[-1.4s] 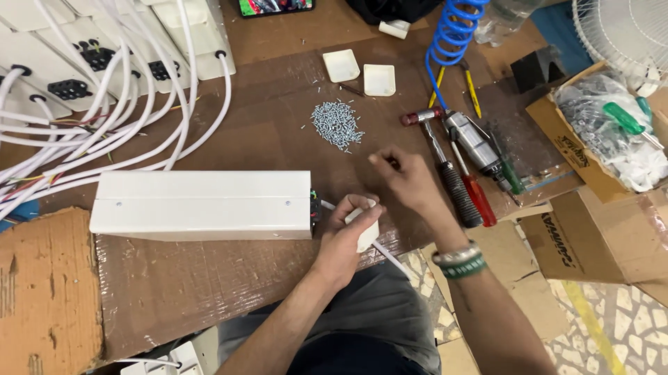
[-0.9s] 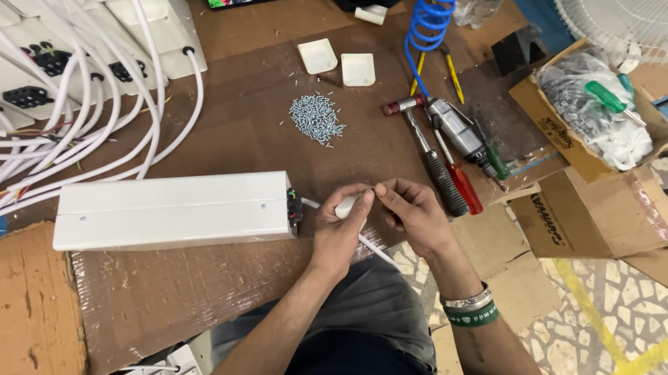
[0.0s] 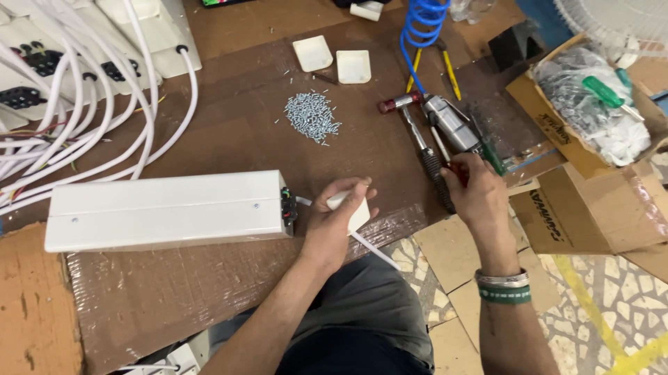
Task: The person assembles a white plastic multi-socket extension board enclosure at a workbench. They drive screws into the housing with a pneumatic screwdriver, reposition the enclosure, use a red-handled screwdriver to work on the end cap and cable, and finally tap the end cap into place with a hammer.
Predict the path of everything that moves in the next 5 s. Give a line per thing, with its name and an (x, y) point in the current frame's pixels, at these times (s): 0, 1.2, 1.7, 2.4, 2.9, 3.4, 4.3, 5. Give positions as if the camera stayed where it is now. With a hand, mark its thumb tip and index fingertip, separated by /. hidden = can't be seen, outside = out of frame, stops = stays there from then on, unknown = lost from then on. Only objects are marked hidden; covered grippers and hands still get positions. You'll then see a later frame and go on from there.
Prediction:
red-handled screwdriver: (449, 159) (429, 233) (428, 233) (428, 233) (425, 230) (423, 231) (431, 227) (439, 220)
small silver screw: hidden (362, 178) (360, 180) (362, 182) (360, 176) (360, 176) (363, 180) (378, 156)
left hand: (364, 186)/(363, 182) (353, 176)/(355, 174) (352, 176)/(356, 175) (360, 175)/(361, 173) (354, 172)/(357, 171) (351, 171)/(355, 170) (355, 178)/(353, 176) (329, 175)/(355, 165)
right hand: (441, 171)/(455, 163) (443, 265)/(438, 239) (444, 264)/(438, 239) (443, 265)/(441, 238) (438, 262)/(437, 239) (435, 262)/(433, 239) (446, 247)/(446, 230) (461, 247)/(452, 229)

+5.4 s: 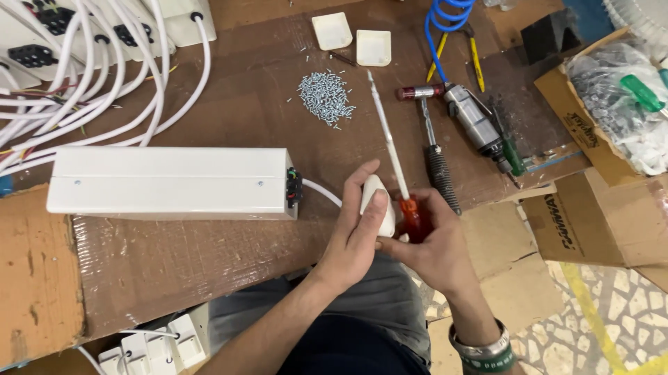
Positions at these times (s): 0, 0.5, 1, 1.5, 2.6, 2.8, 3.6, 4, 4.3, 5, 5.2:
white plastic end cap: (378, 206) (339, 192) (320, 184) (309, 180) (311, 184) (306, 186) (292, 190) (290, 189) (293, 190) stops
red-handled screwdriver: (400, 175) (358, 157) (330, 147) (423, 192) (414, 176) (410, 174) (386, 167) (386, 174) (391, 179) (397, 177) (397, 182)
small silver screw: (368, 74) (320, 54) (282, 46) (336, 151) (321, 167) (316, 168) (298, 169) (299, 171) (306, 174) (310, 173) (311, 174)
left hand: (382, 196)/(376, 160) (316, 235)/(299, 138) (306, 222)/(306, 159) (294, 217)/(304, 158) (298, 216)/(308, 165) (296, 215)/(302, 166) (282, 222)/(281, 172) (285, 226)/(281, 157) (286, 212)/(283, 165) (294, 213)/(290, 161) (292, 214)/(290, 161)
right hand: (372, 245)/(399, 197) (336, 231)/(357, 181) (318, 221)/(338, 169) (450, 228)/(446, 190) (445, 198)/(434, 167) (439, 195)/(426, 165) (419, 185)/(407, 161) (410, 188)/(411, 170) (410, 189)/(408, 183) (424, 189)/(424, 169) (417, 187)/(424, 203)

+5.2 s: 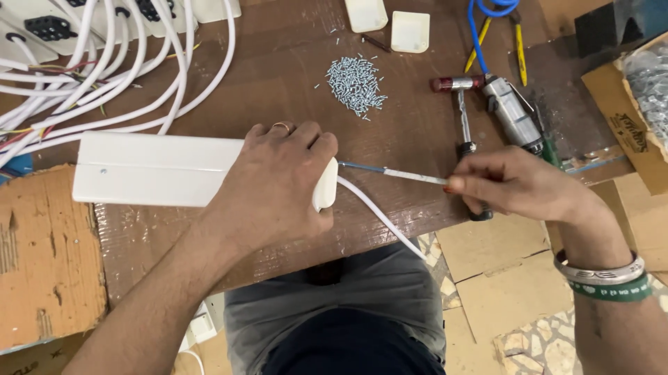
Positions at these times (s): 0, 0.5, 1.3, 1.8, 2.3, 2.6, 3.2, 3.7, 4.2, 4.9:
left hand: (321, 208)/(323, 151) (320, 208)/(324, 151) (321, 207)/(322, 149) (319, 218)/(311, 149) stops
right hand: (455, 189)/(459, 205) (469, 202)/(467, 181) (455, 183)/(467, 210) (465, 187)/(466, 206) (456, 193)/(458, 198) (465, 199)/(460, 178) (466, 184)/(458, 165) (465, 189)/(456, 172) (462, 187)/(455, 173) (460, 185)/(455, 194)

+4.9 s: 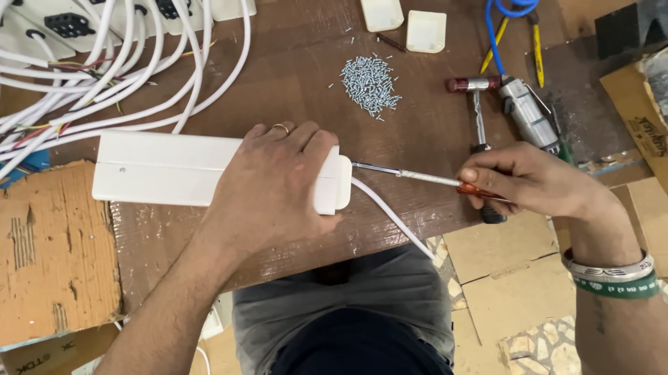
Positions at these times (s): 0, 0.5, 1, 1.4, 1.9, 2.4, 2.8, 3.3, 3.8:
long white enclosure: (216, 172) (233, 153) (292, 168) (208, 185) (198, 191) (214, 194) (193, 202) stops
white plastic end cap: (343, 182) (363, 173) (328, 191) (344, 205) (336, 198) (329, 220) stops
red-handled screwdriver: (444, 181) (461, 177) (471, 204) (433, 188) (433, 185) (417, 111) (402, 122) (387, 275) (397, 280)
small silver screw: (353, 164) (371, 155) hidden hidden hidden hidden hidden hidden hidden
left hand: (331, 214)/(320, 149) (353, 205)/(358, 131) (317, 210)/(330, 160) (340, 222)/(347, 167) (335, 236)/(335, 157) (346, 244)/(339, 174) (318, 313)/(297, 283) (359, 289)/(365, 269) (367, 286)/(372, 281)
right hand: (470, 187)/(465, 196) (488, 198)/(477, 185) (503, 230)/(494, 214) (466, 212)/(461, 188) (461, 201)/(445, 198) (413, 138)/(411, 131) (402, 141)/(412, 141) (376, 288)/(370, 290) (388, 289)/(378, 290)

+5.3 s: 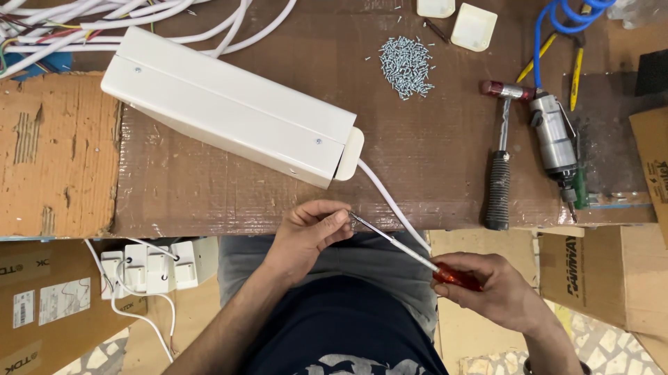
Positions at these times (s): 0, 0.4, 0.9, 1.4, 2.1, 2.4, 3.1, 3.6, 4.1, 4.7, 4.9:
long white enclosure: (229, 106) (229, 106) (229, 106) (229, 106) (227, 91) (244, 86) stops
white plastic end cap: (350, 154) (350, 154) (350, 154) (350, 154) (347, 140) (360, 118) stops
red-handled screwdriver: (420, 258) (419, 257) (404, 254) (400, 256) (433, 220) (436, 207) (432, 192) (440, 183) (436, 182) (431, 178) (430, 177)
small silver screw: (349, 213) (349, 219) (338, 214) (337, 198) (372, 159) (369, 149) (352, 149) stops
left hand: (339, 218)/(345, 209) (341, 221)/(345, 211) (331, 209)/(335, 208) (348, 222)/(354, 203) (324, 163)/(366, 105) (333, 133)/(377, 78) (333, 136)/(382, 79) (332, 138)/(379, 83) (334, 140)/(379, 84) stops
right hand: (439, 293)/(428, 266) (438, 287)/(430, 257) (417, 285)/(413, 252) (420, 280)/(402, 269) (447, 252)/(447, 228) (451, 239)/(452, 215) (456, 223)/(451, 194) (468, 209)/(461, 182) (462, 209)/(459, 181) (455, 205)/(450, 174) (455, 204)/(448, 174)

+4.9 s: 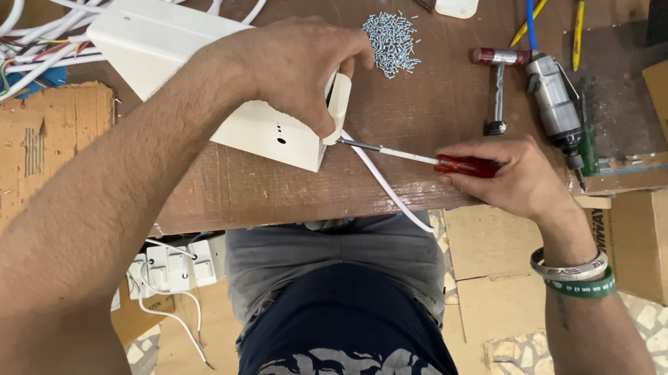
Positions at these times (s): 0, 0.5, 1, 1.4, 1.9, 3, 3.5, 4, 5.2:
long white enclosure: (211, 85) (197, 106) (201, 103) (197, 106) (197, 107) (198, 108) (200, 108) (198, 109) (203, 103)
white plastic end cap: (338, 107) (323, 150) (330, 139) (330, 132) (328, 133) (330, 136) (330, 140) (327, 140) (332, 135)
red-handled screwdriver: (422, 158) (410, 191) (417, 197) (417, 183) (421, 187) (419, 187) (419, 189) (417, 185) (420, 181)
small silver screw: (339, 140) (327, 170) (333, 170) (331, 162) (330, 164) (332, 165) (334, 166) stops
left hand: (312, 132)/(354, 70) (294, 161)/(343, 106) (315, 156)/(321, 92) (314, 158)/(316, 85) (314, 160)/(315, 89) (315, 158)/(323, 89) (318, 152)/(325, 102) stops
right hand: (450, 183)/(440, 153) (438, 210)/(438, 195) (443, 219)/(438, 210) (441, 197)/(437, 196) (447, 190)/(446, 210) (443, 191)/(440, 205) (441, 192)/(439, 204) (443, 203)/(435, 187) (443, 198)/(442, 193)

